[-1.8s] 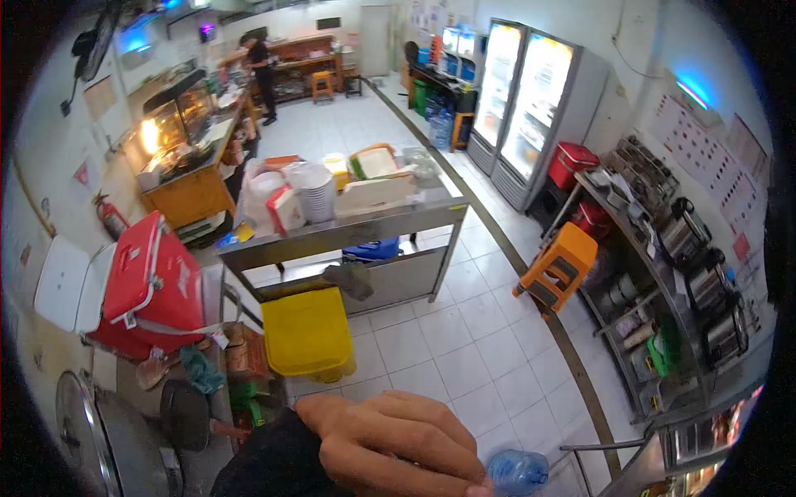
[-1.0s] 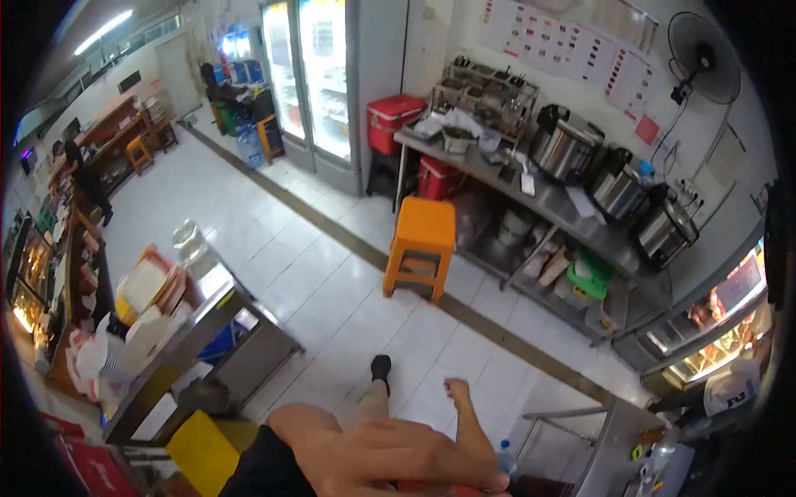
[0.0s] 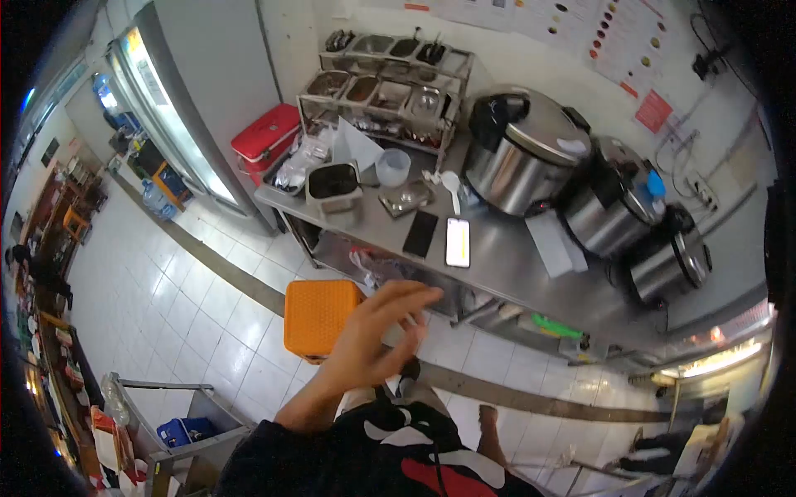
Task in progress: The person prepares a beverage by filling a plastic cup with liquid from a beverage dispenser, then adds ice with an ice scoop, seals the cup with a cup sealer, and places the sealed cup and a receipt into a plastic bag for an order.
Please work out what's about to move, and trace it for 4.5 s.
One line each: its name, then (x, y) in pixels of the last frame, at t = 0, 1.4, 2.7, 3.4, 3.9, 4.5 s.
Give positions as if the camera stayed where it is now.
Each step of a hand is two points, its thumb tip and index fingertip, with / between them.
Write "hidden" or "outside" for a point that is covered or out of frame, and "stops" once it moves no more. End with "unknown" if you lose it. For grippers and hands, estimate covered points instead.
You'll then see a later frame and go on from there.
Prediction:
crumpled white tissue: (432, 178) (437, 172) (393, 193) (436, 152) hidden hidden
left hand: (418, 335)/(431, 306) (315, 280)/(318, 284) (394, 194)/(388, 193) (380, 152)/(382, 153) (336, 199)/(338, 200) (343, 206)/(343, 208)
right hand: (475, 406)/(474, 409) (439, 181)/(440, 178) (399, 199)/(395, 192) (433, 157)/(434, 146) (389, 176)/(392, 172) (394, 169)/(395, 167)

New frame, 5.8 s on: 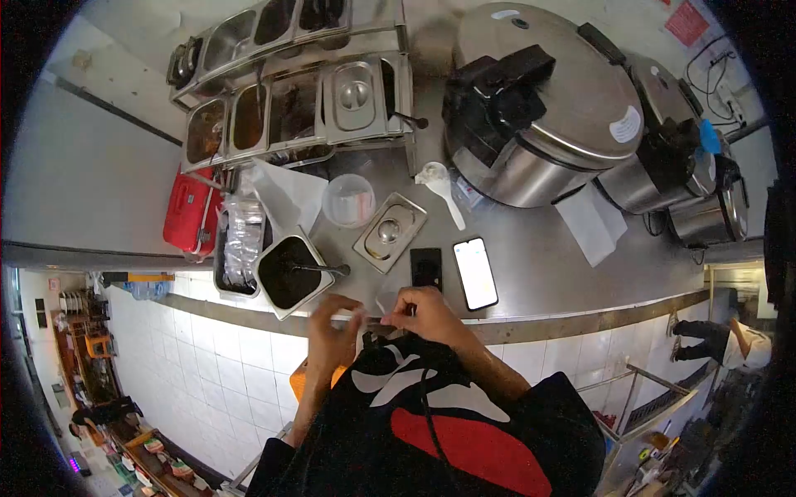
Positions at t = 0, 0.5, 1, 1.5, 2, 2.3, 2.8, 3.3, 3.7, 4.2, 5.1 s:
small clear plastic sauce bag: (384, 309) (395, 319) (389, 307) (401, 295) (407, 316) (384, 307) (397, 339) (340, 353) hidden hidden (254, 340)
left hand: (358, 313)/(353, 305) (393, 321)/(394, 314) (392, 326)/(390, 324) (407, 312)/(403, 315) (403, 318)/(402, 314) (387, 321)/(382, 323) (395, 340)/(388, 325) (350, 356)/(341, 335) (308, 359)/(296, 336) (266, 346)/(250, 333) (260, 336)/(252, 333)
right hand: (386, 320)/(398, 314) (403, 326)/(411, 320) (399, 329)/(402, 324) (413, 313)/(420, 313) (415, 319)/(420, 322) (405, 317)/(409, 311) (408, 335)/(408, 330) (345, 365)/(343, 350) (301, 392)/(296, 364) (263, 389)/(252, 363) (338, 279)/(346, 250)

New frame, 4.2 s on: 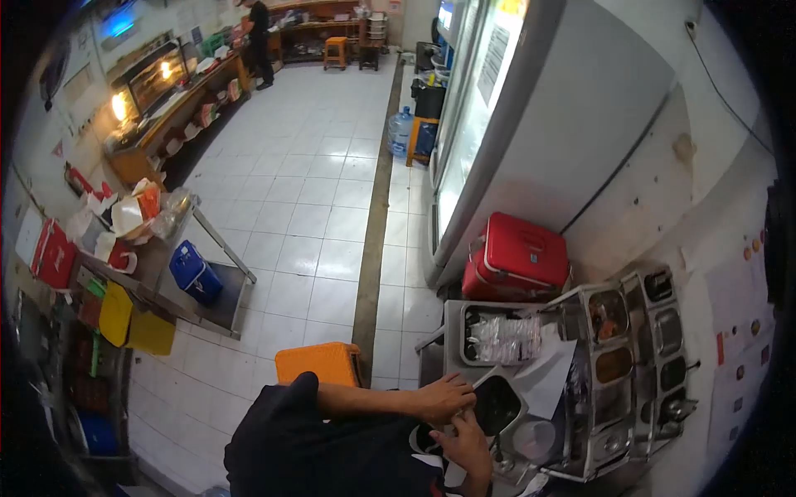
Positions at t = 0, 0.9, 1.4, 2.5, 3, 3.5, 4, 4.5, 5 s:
small clear plastic sauce bag: hidden (446, 386) (455, 386) (461, 385) (460, 387) (481, 383) (502, 392) (525, 397) (527, 398)
black sauce ladle: (496, 431) (496, 441) (501, 414) (493, 441) (495, 441) (510, 438) (524, 432) (552, 421) (550, 423)
left hand: (455, 417)/(469, 403) (452, 396)/(452, 385) (457, 396)/(461, 381) (465, 396)/(462, 384) (462, 396)/(461, 385) (485, 394)/(486, 383) (505, 403)/(506, 391) (528, 411)/(529, 394) (530, 410)/(530, 395)
right hand: (431, 435)/(448, 414) (491, 451)/(510, 451) (507, 426)/(512, 425) (496, 449)/(496, 452) (498, 449)/(498, 452) (510, 453)/(512, 454) (522, 455)/(525, 457) (553, 450)/(559, 452) (554, 453)/(559, 452)

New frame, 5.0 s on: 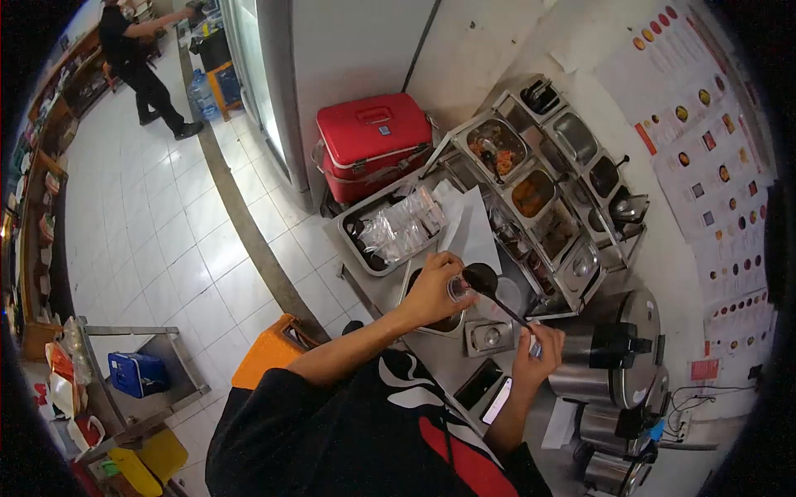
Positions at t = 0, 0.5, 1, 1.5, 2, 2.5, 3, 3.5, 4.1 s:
small clear plastic sauce bag: (459, 288) (420, 289) (428, 308) (432, 317) (431, 303) (424, 301) (424, 339) (397, 298) (389, 217)
black sauce ladle: (501, 304) (462, 321) hidden hidden hidden hidden hidden hidden hidden
left hand: (471, 298)/(460, 284) (429, 304)/(432, 288) (422, 319)/(442, 275) (425, 331)/(451, 279) (426, 316)/(428, 281) (414, 314)/(410, 284) (424, 343)/(420, 313) (390, 313)/(389, 282) (239, 143)/(244, 135)
right hand: (527, 329)/(533, 326) (478, 328)/(482, 327) (442, 309)/(442, 305) (436, 319)/(442, 309) (441, 312)/(451, 301) (437, 319)/(450, 303) (433, 347)/(440, 324) (399, 314)/(404, 294) (385, 219)/(393, 211)

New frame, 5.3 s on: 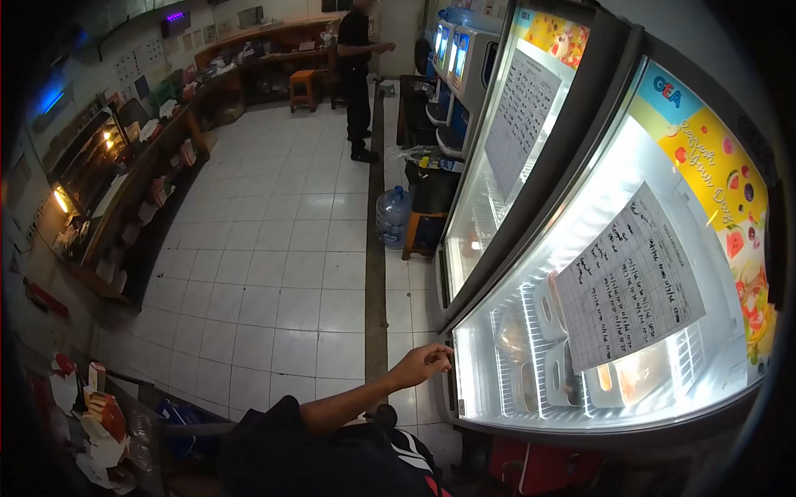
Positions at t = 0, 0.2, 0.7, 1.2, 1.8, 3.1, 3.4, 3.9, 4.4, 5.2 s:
clear plastic drink cup: hidden hidden hidden hidden hidden (416, 75) (415, 75) (407, 65) (391, 54) (413, 79)
left hand: (445, 362)/(451, 353) (433, 336)/(438, 328) (345, 197)/(373, 200) (286, 130)/(304, 135) (286, 180)/(286, 187) (359, 40)/(369, 44) (369, 28)/(380, 32) (362, 15)/(374, 15) (383, 53)/(393, 61) (405, 79)/(417, 81)
right hand: (455, 421)/(455, 422) (454, 426)/(452, 429) (429, 383)/(428, 389) (380, 254)/(382, 258) (371, 179)/(373, 184) (415, 76)/(420, 68) (415, 76)/(420, 69) (406, 68)/(417, 61) (389, 56)/(399, 49) (429, 91)/(437, 88)

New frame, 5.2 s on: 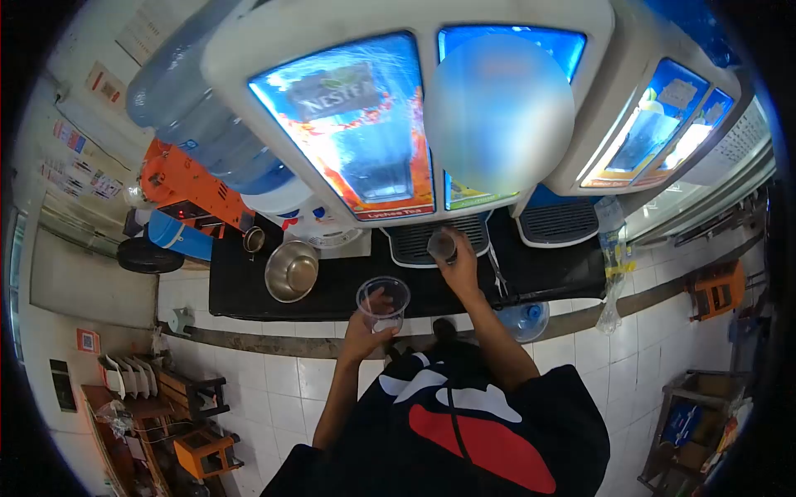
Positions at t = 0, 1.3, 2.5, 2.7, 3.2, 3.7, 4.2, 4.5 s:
clear plastic drink cup: (382, 303) (394, 311) (484, 318) (485, 318) (483, 316) (476, 319) (492, 311) (510, 305)
small clear measuring cup: (442, 245) (519, 233) (592, 198) (592, 197) (589, 196) (592, 197) (608, 191) (608, 189)
left hand: (398, 332)/(381, 291) (407, 337)/(391, 301) (498, 343)/(481, 307) (499, 343)/(479, 309) (495, 341)/(475, 306) (492, 342)/(472, 308) (501, 337)/(490, 299) (516, 333)/(508, 294)
right hand: (434, 255)/(445, 230) (512, 243)/(526, 232) (595, 191)/(601, 184) (597, 190)/(603, 185) (596, 185)/(600, 178) (596, 189)/(600, 183) (601, 189)/(609, 184) (604, 189)/(610, 184)

